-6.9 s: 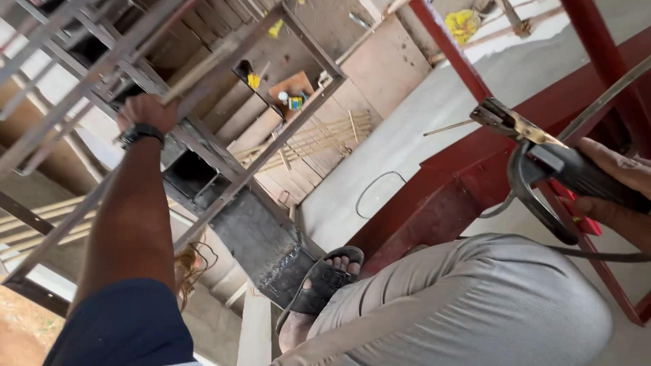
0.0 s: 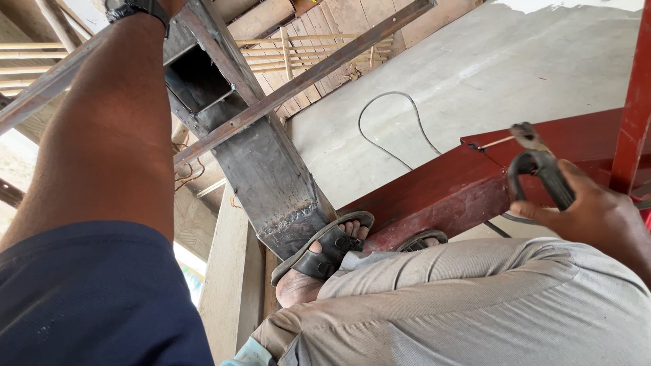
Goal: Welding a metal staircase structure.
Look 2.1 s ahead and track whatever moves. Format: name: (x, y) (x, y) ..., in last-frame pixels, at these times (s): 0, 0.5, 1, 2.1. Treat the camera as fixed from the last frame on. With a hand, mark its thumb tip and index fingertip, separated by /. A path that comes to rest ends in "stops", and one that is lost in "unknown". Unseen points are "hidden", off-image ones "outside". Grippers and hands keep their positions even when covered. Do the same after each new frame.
welding electrode holder with rod: (545, 168) (552, 167) (533, 163) (531, 164)
right hand: (515, 211)/(555, 171) (547, 204)/(564, 190) (576, 194)/(598, 151) (538, 202)/(563, 161)

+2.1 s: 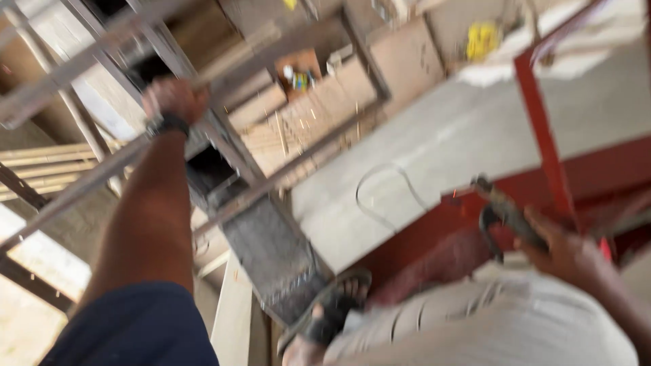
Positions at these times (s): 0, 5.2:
welding electrode holder with rod: (506, 211) (495, 220)
left hand: (208, 87)/(185, 93) (192, 70)/(180, 69)
right hand: (519, 245)/(531, 207) (512, 252)/(522, 218)

